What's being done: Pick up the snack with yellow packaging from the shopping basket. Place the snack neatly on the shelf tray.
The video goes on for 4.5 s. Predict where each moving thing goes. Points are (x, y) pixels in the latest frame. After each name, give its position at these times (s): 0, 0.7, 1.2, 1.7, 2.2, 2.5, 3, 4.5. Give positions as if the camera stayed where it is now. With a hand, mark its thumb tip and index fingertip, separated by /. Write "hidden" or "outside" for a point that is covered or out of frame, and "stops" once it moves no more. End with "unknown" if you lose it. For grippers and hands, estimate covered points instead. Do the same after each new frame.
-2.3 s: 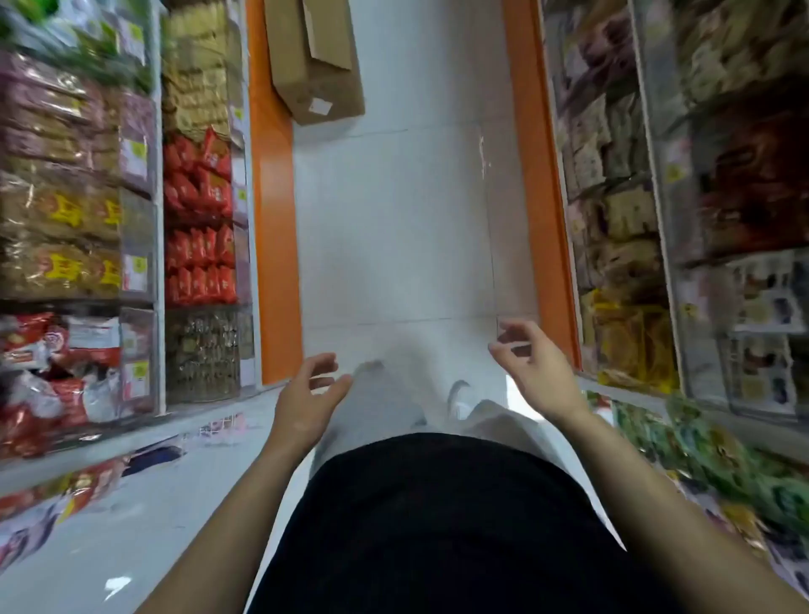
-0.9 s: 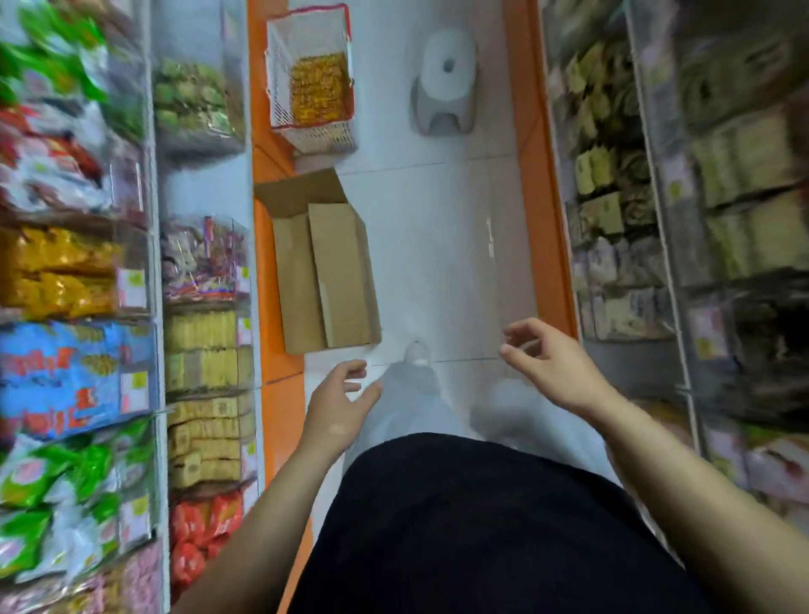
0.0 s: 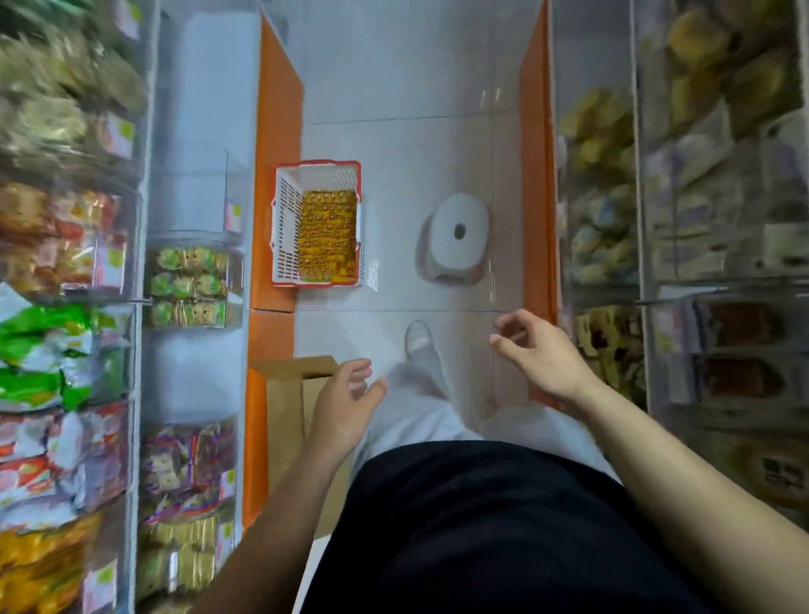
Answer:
left hand: (383, 380)/(372, 364) (408, 108)/(386, 106) (272, 94)/(258, 105) (258, 149)/(253, 168) (304, 253)/(298, 266) (302, 264)/(296, 276) (314, 261)/(298, 268) (286, 234)/(285, 242)
right hand: (489, 337)/(495, 327) (495, 84)/(498, 90) (294, 23)/(302, 29) (250, 96)/(255, 99) (298, 236)/(296, 238) (314, 261)/(295, 262) (318, 264)/(295, 263) (273, 221)/(278, 229)

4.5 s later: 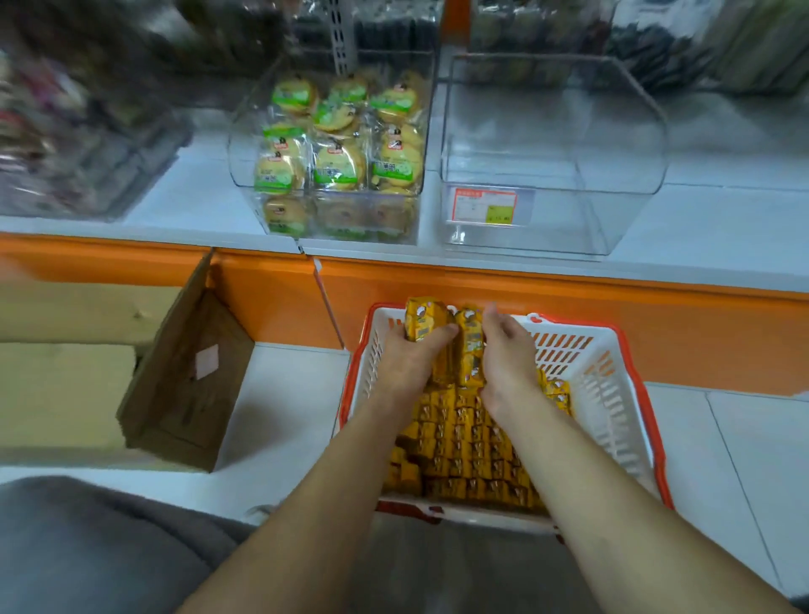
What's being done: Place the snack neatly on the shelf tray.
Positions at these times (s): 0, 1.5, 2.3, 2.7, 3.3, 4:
yellow snack packet: (470, 344) (495, 93) (457, 117) stops
yellow snack packet: (440, 339) (420, 151) (418, 165) (417, 165) (477, 182) (505, 160)
yellow snack packet: (427, 323) (392, 147) (394, 160) (392, 159) (443, 178) (440, 180)
yellow snack packet: (415, 322) (368, 115) (375, 130) (372, 126) (422, 143) (415, 146)
left hand: (458, 327)/(440, 325) (417, 142)/(392, 117) (416, 167)/(392, 130) (416, 166)/(394, 133) (470, 158)/(462, 159) (464, 164)/(452, 168)
right hand: (490, 299)/(472, 311) (506, 100)/(519, 74) (459, 122)/(468, 95) (461, 103)/(473, 83) (476, 179)/(465, 135) (518, 148)/(496, 136)

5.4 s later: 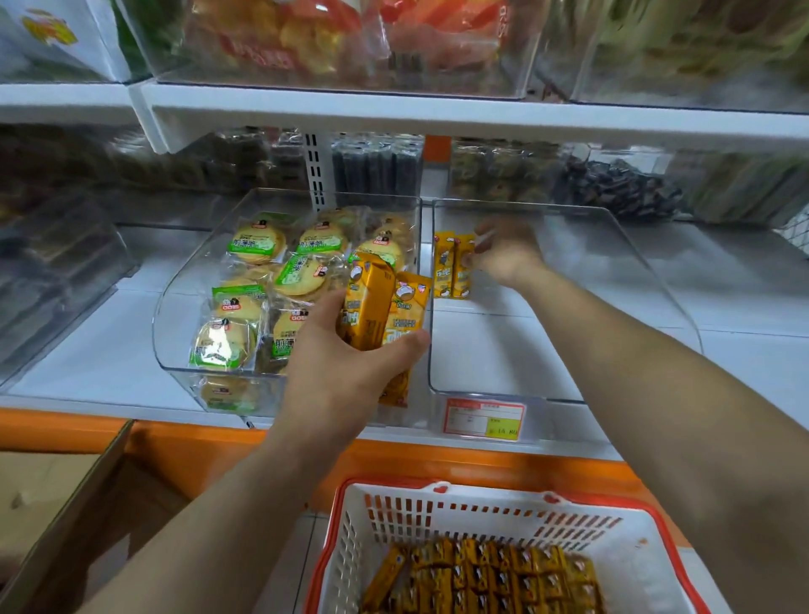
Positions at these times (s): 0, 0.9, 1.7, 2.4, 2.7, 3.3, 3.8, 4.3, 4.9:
yellow snack packet: (404, 327) (522, 365) (530, 354) (490, 264) stops
yellow snack packet: (367, 301) (445, 357) (407, 336) (402, 319) (401, 317) (467, 342) (458, 372) (520, 293) (503, 266)
left hand: (423, 330)/(386, 296) (506, 404)/(480, 378) (421, 352)/(429, 337) (427, 343)/(396, 298) (428, 340)/(395, 295) (481, 395)/(474, 323) (470, 356)/(448, 327) (441, 331)/(402, 276) (471, 379)/(408, 303)
right hand: (461, 262)/(475, 235) (550, 349)/(544, 337) (537, 349)/(556, 314) (492, 264)/(504, 235) (483, 265)/(500, 243) (498, 340)/(489, 280) (492, 365)/(490, 371) (539, 281)/(546, 254) (507, 258)/(516, 237)

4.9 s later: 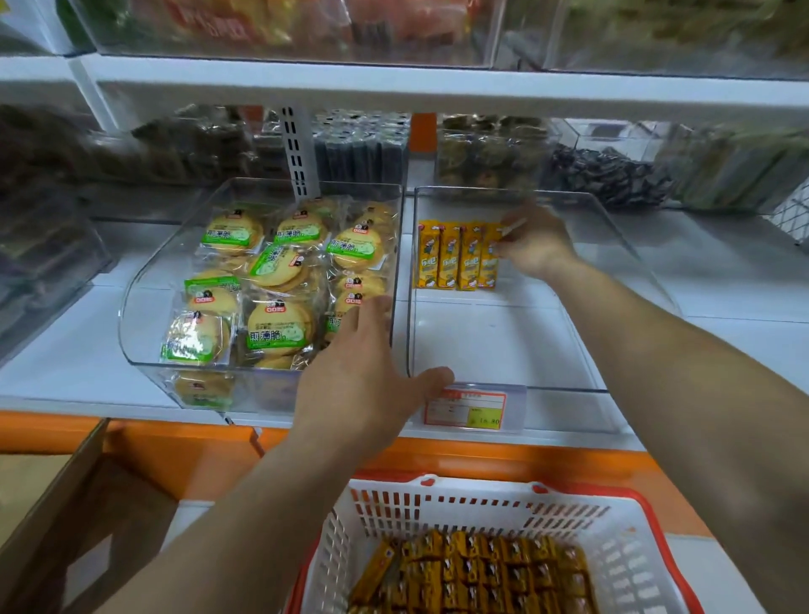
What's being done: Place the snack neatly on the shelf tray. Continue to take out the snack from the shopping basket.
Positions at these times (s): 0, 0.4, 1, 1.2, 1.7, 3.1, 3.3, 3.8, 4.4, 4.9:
yellow snack packet: hidden hidden hidden hidden hidden hidden hidden (473, 549) (479, 561) (487, 569)
yellow snack packet: hidden hidden hidden hidden hidden hidden hidden (476, 582) (494, 601) outside
yellow snack packet: hidden hidden hidden hidden hidden (409, 581) (409, 583) (438, 581) outside outside
yellow snack packet: hidden hidden hidden hidden hidden (393, 580) (393, 582) (418, 576) outside outside
left hand: (452, 368)/(387, 293) (434, 357)/(385, 281) (409, 570)/(397, 566) (404, 592)/(385, 571) (432, 601)/(373, 539) (424, 600)/(407, 559) (422, 594)/(415, 564) (448, 547)/(431, 531) (471, 559)/(455, 555) (464, 558)/(448, 550)
right hand: (492, 247)/(502, 225) (509, 261)/(519, 252) (499, 598)/(498, 589) (458, 604)/(452, 567) (427, 591)/(435, 529) (417, 579)/(411, 551) (417, 573)/(411, 553) (492, 581)/(479, 566) outside/(528, 596) (488, 600)/(494, 564)

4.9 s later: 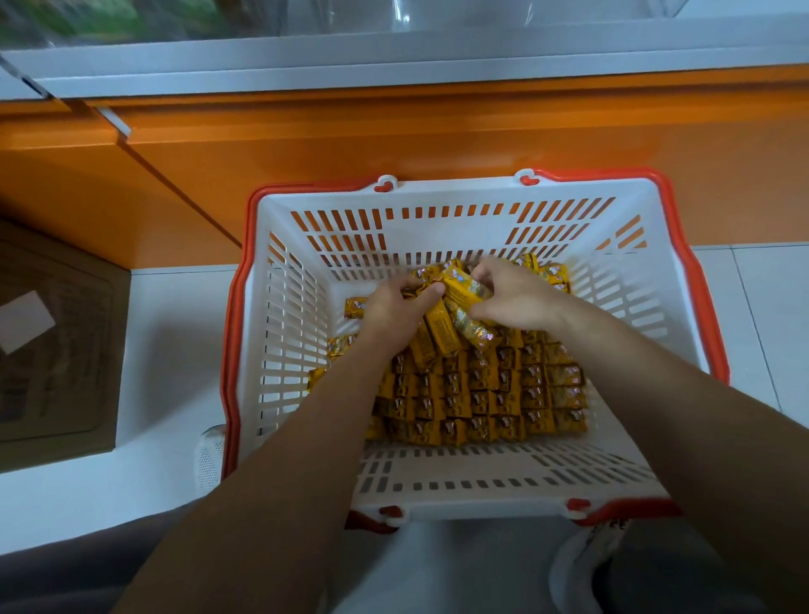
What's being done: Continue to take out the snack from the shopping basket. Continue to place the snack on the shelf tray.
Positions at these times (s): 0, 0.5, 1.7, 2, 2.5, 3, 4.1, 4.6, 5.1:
yellow snack packet: (463, 286) (487, 284) hidden hidden outside outside outside stops
yellow snack packet: (470, 328) (463, 317) hidden hidden hidden hidden hidden outside outside
yellow snack packet: (442, 327) (437, 318) hidden hidden hidden hidden hidden outside outside
yellow snack packet: (421, 344) (412, 331) hidden hidden outside hidden outside outside outside
left hand: (437, 279)/(422, 278) (439, 263)/(424, 266) unknown
right hand: (462, 311)/(470, 282) (455, 334)/(457, 293) unknown

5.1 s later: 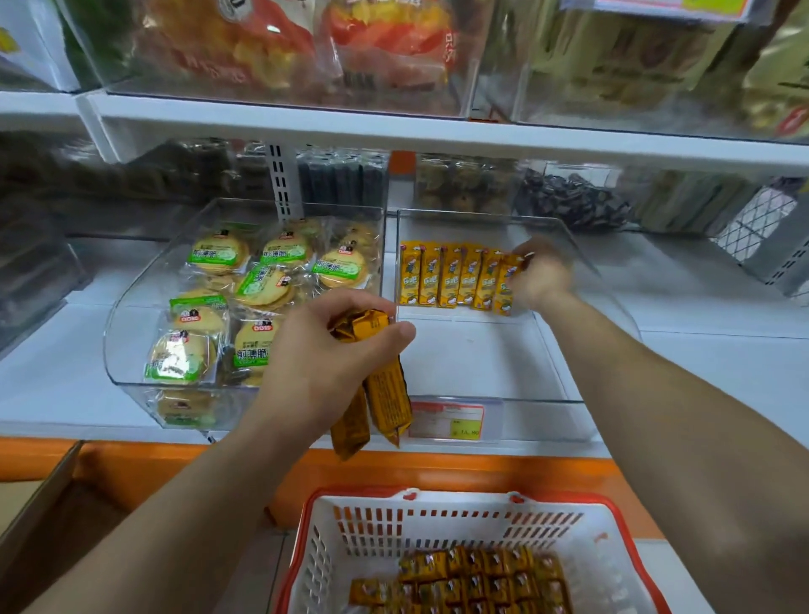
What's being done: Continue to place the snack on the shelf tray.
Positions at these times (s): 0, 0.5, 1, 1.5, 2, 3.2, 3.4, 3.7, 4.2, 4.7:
yellow snack packet: (386, 380) (386, 384) (466, 406) (495, 383) (528, 356) (595, 358) (563, 293) (541, 267) (534, 284) (635, 277)
yellow snack packet: (349, 411) (351, 417) (430, 455) (405, 454) (408, 488) (500, 386) (490, 320) (491, 292) (528, 303) (598, 325)
left hand: (410, 323)/(395, 310) (405, 324)/(394, 315) (476, 343)/(464, 339) (456, 351)/(457, 343) (507, 397)/(495, 362) (603, 327)/(608, 301) (563, 273)/(559, 249) (545, 257)/(538, 234) (541, 260)/(538, 246) (604, 285)/(621, 257)
right hand: (520, 276)/(513, 257) (505, 279)/(520, 255) (450, 447)/(464, 393) (525, 375)/(486, 388) (555, 344)/(557, 313) (620, 331)/(628, 302) (639, 293)/(651, 257) (587, 369)/(613, 279) (580, 375)/(617, 277) (619, 331)/(614, 275)

